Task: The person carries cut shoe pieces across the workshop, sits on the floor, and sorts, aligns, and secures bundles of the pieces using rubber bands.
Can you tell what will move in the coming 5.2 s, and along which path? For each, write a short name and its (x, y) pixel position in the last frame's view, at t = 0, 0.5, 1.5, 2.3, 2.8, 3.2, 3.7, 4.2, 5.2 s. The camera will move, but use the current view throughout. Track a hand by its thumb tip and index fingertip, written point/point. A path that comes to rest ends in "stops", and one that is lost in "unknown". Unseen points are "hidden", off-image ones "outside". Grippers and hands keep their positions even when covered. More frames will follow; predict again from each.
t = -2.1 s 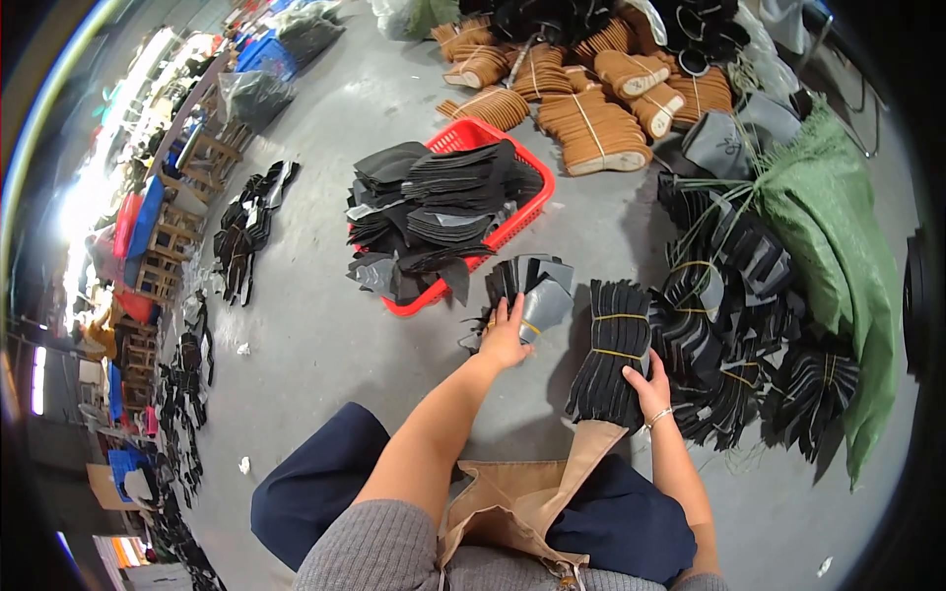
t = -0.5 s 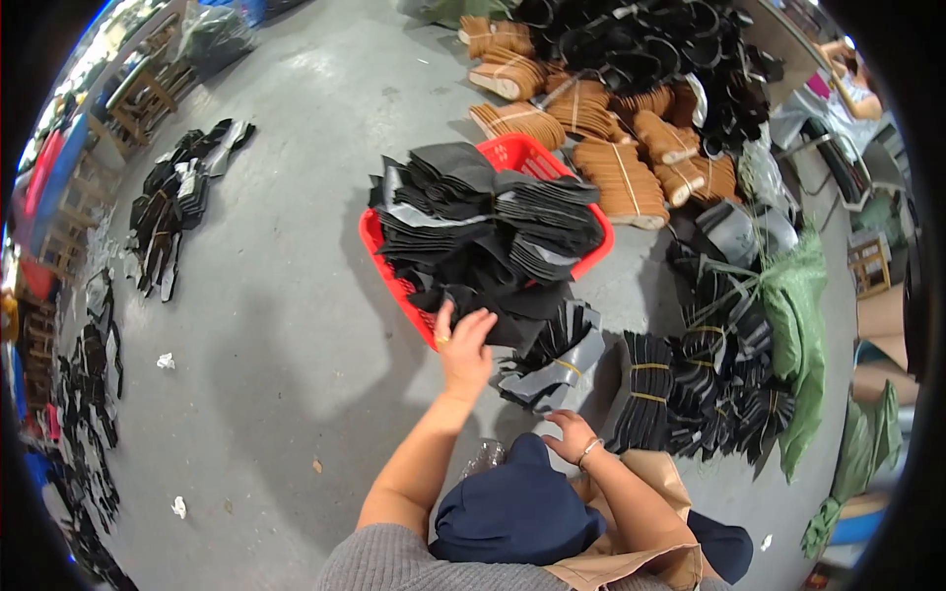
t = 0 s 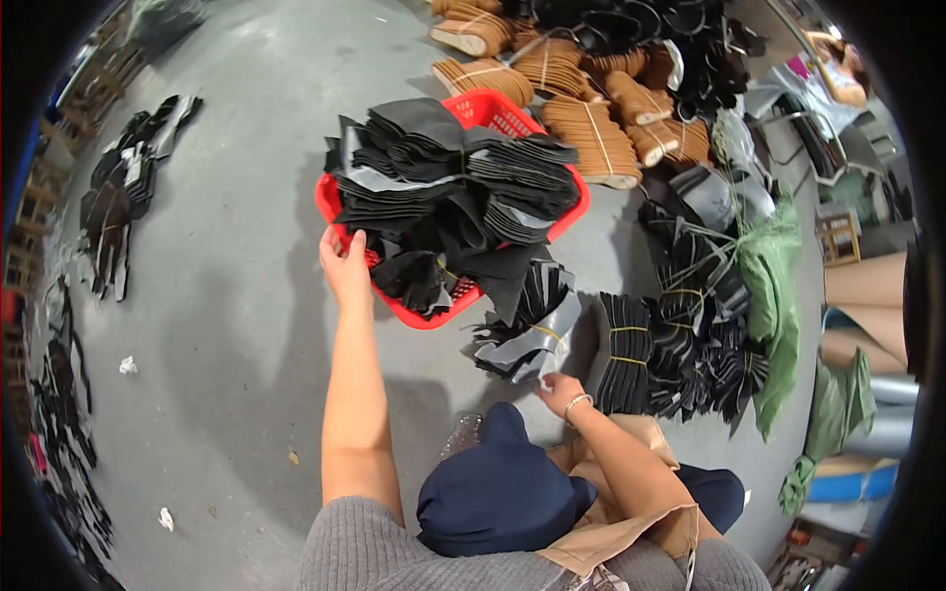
stack of black shoe pieces: (624, 355) (624, 355) (616, 359) (584, 343) (611, 368) (587, 357) (598, 357) (559, 315) (565, 319)
banded bundle of grey and black shoe pieces: (532, 328) (534, 320) (620, 247) stops
yellow rubber band: (628, 328) (628, 328) (623, 331) (618, 331) (646, 337) (619, 398) (709, 341) (616, 384) (616, 384)
yellow rubber band: (628, 361) (628, 361) (619, 362) (602, 377) (588, 389) (576, 395) (709, 342) (616, 386) (616, 386)
left hand: (356, 231)/(337, 226) (377, 252)/(368, 244) (601, 387)/(596, 354) (592, 382)/(608, 324) (571, 404)/(600, 347) (554, 400)/(566, 329) (553, 405)/(575, 336) (559, 352)/(522, 294) (545, 342)/(531, 327)
right hand: (533, 390)/(545, 380) (526, 332)/(564, 333) (617, 387)/(630, 378) (620, 342)/(624, 342) (657, 334)/(660, 344) (613, 396)/(615, 402) (691, 318)/(688, 319) (568, 368)/(579, 353) (548, 357)/(600, 326)

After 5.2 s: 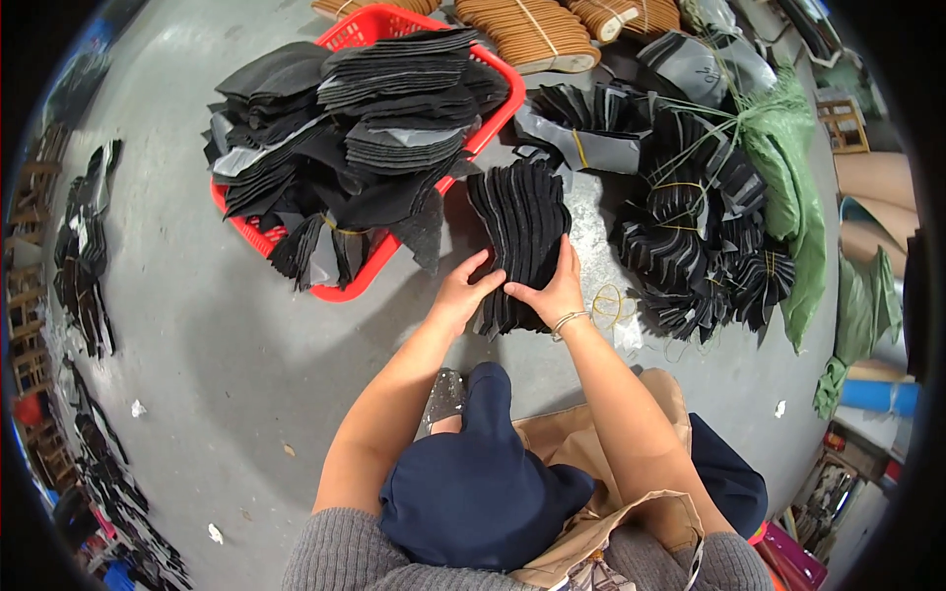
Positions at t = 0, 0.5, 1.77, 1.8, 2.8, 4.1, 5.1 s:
left hand: (502, 274)/(487, 255) (508, 278)/(487, 255) (497, 251)/(485, 248) (494, 251)/(481, 248) (494, 249)/(486, 246) (501, 266)/(483, 242) (492, 268)/(471, 261)
right hand: (511, 290)/(571, 238) (513, 296)/(569, 236) (516, 274)/(569, 232) (512, 268)/(569, 229) unknown

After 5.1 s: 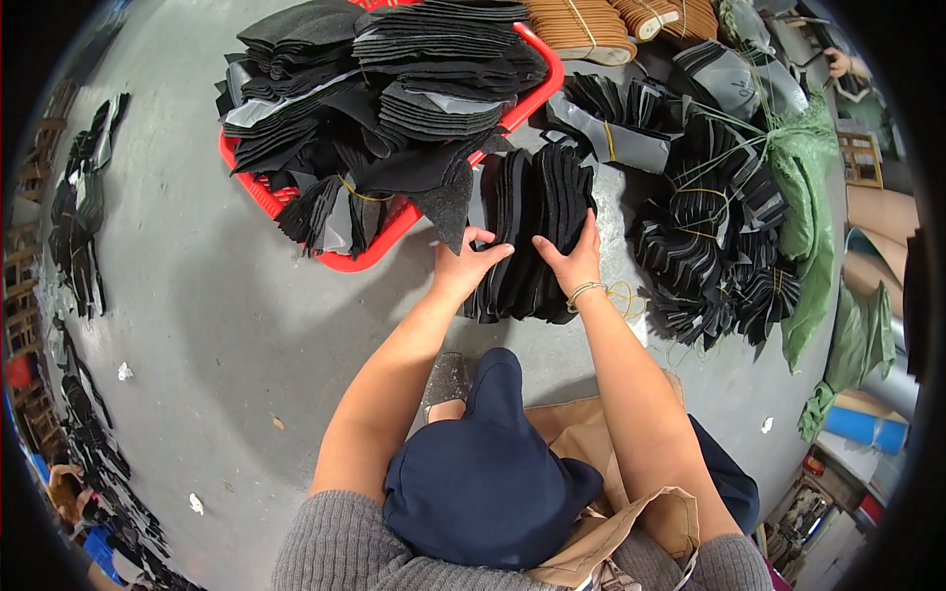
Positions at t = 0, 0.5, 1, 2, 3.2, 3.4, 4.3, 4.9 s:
stack of black shoe pieces: (532, 228) (535, 224) (537, 228) (535, 229) (562, 235) (631, 251) (635, 271) (569, 258)
stack of grey curved shoe pieces: hidden hidden hidden hidden (492, 229) (470, 227) (521, 222) (517, 231)
left hand: (511, 251)/(489, 242) (526, 257)/(493, 240) (531, 267)/(496, 239) (520, 269)/(489, 228) (486, 270)/(467, 238) (465, 284)/(448, 249) (545, 309)/(534, 255) (550, 309)/(539, 266)
right hand: (535, 242)/(594, 210) (525, 243)/(591, 210) (537, 254)/(589, 215) (539, 251)/(588, 215) (579, 259)/(604, 220) (652, 268)/(643, 238) (543, 284)/(562, 238) (575, 275)/(560, 262)

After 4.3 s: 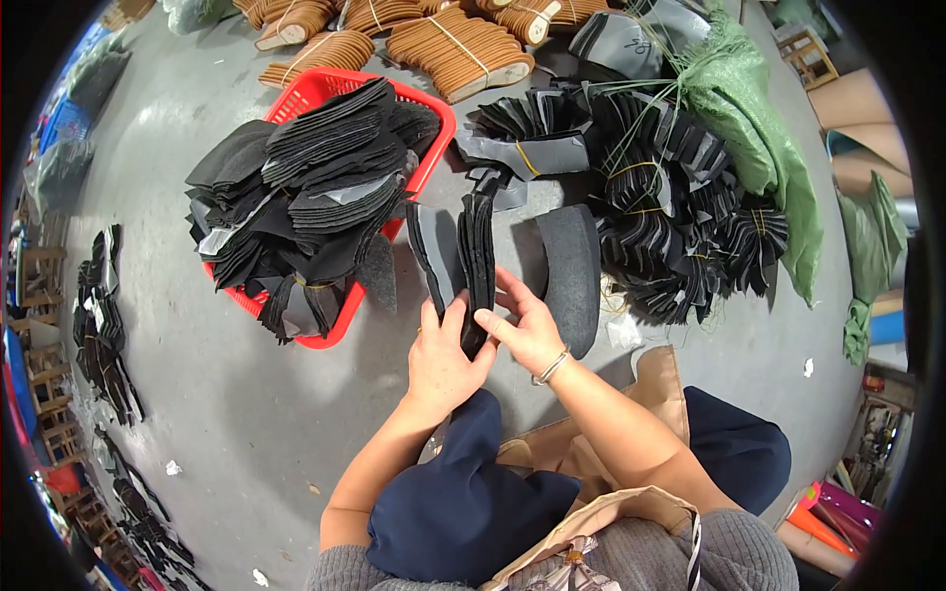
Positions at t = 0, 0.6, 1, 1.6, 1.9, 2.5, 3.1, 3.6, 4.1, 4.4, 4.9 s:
stack of black shoe pieces: (571, 275) (504, 285) (498, 290) (487, 302) (486, 300) (489, 295) (485, 295) (488, 294) (490, 293) (489, 299) (496, 296)
stack of grey curved shoe pieces: (443, 269) (439, 279) (433, 285) (424, 293) (422, 293) (421, 291) (422, 290) (422, 292) stops
left hand: (490, 338)/(464, 294) (490, 337)/(470, 302) (477, 336)/(465, 305) (472, 345)/(454, 315) (468, 344)/(451, 312) (472, 343)/(447, 309) (472, 335)/(450, 307) unknown
right hand: (479, 317)/(495, 268) (510, 299)/(497, 291) (510, 298)/(498, 291) (500, 311)/(492, 302) (504, 308)/(492, 305) (505, 302)/(495, 302) (499, 305)/(489, 306) (500, 304)/(490, 304) (504, 302)/(493, 303) (492, 317)/(489, 311) (496, 315)/(493, 304)

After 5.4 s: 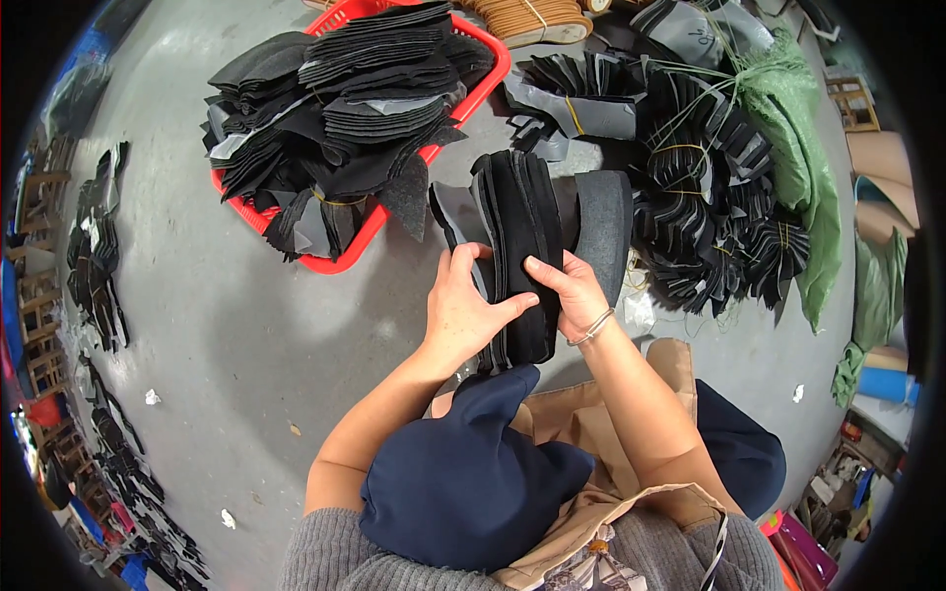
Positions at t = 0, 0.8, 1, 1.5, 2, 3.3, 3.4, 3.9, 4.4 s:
stack of black shoe pieces: (522, 248) (589, 246) (589, 246) (585, 249) (573, 230) (560, 232) (559, 232) (549, 238) (551, 234)
stack of grey curved shoe pieces: (458, 230) (478, 232) (484, 234) (491, 211) stops
left hand: (525, 299)/(482, 253) (516, 287)/(463, 228) (495, 259)/(457, 205) (503, 243)/(491, 203) (568, 250)/(571, 253) (580, 259)/(564, 232) (582, 265)/(567, 235) (574, 267)/(549, 239) (575, 278)/(542, 233)
right hand: (533, 261)/(525, 252) (521, 255)/(499, 250) (518, 278)/(514, 268) (596, 270)/(598, 272) (552, 283)/(604, 257) (578, 288)/(585, 252) (579, 285)/(585, 249) (590, 283)/(582, 250) (582, 273)/(584, 247)

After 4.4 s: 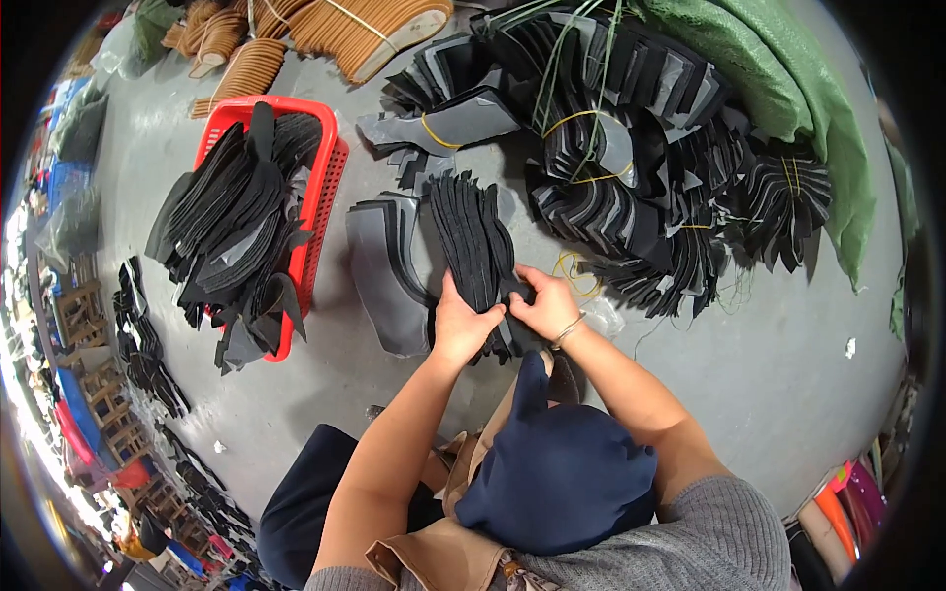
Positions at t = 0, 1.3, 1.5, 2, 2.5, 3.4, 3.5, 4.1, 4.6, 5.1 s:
stack of black shoe pieces: (475, 260) (449, 268) (450, 270) (454, 270) (456, 270) (462, 267) (462, 268) (468, 262) stops
thin stack of black curved shoe pieces: (526, 313) (549, 250) stops
left hand: (501, 307)/(460, 265) (467, 305)/(452, 277) (464, 304)/(452, 277) (467, 300)/(450, 272) (466, 301)/(449, 271) (465, 298)/(453, 272) (462, 297)/(453, 272) (484, 307)/(453, 270) unknown
right hand: (514, 296)/(515, 264) (474, 294)/(487, 259) (470, 308)/(485, 261) (480, 311)/(483, 260) (473, 315)/(483, 260) (500, 304)/(493, 294) (501, 302)/(493, 296) (473, 296)/(495, 291) (482, 292)/(492, 290) (485, 288)/(492, 290)

